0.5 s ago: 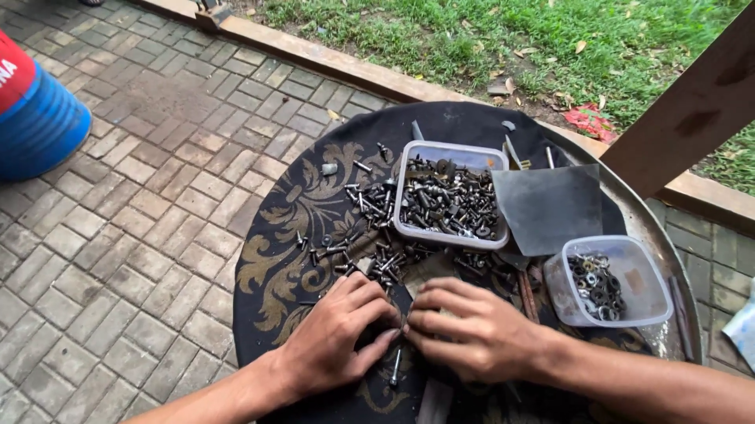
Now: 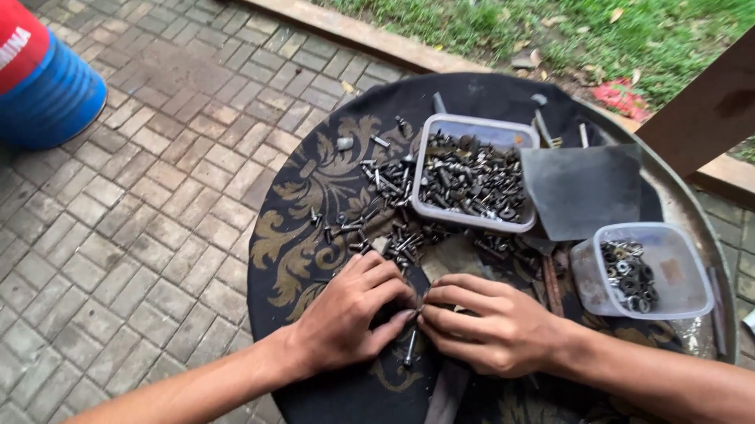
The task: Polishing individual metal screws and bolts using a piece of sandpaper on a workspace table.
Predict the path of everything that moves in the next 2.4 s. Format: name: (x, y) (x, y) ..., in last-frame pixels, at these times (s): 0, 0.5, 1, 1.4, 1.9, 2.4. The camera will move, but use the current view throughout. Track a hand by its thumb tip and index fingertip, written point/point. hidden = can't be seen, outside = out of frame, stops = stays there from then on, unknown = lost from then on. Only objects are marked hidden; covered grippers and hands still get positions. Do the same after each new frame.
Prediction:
small folded sandpaper piece: (446, 307) (440, 285) (440, 282) (442, 275) (440, 279) (436, 285)
right hand: (441, 342)/(423, 328) (440, 298)/(427, 286) (420, 307)/(416, 304) (420, 306)/(425, 308) (430, 310)/(421, 302) (446, 329)/(420, 313)

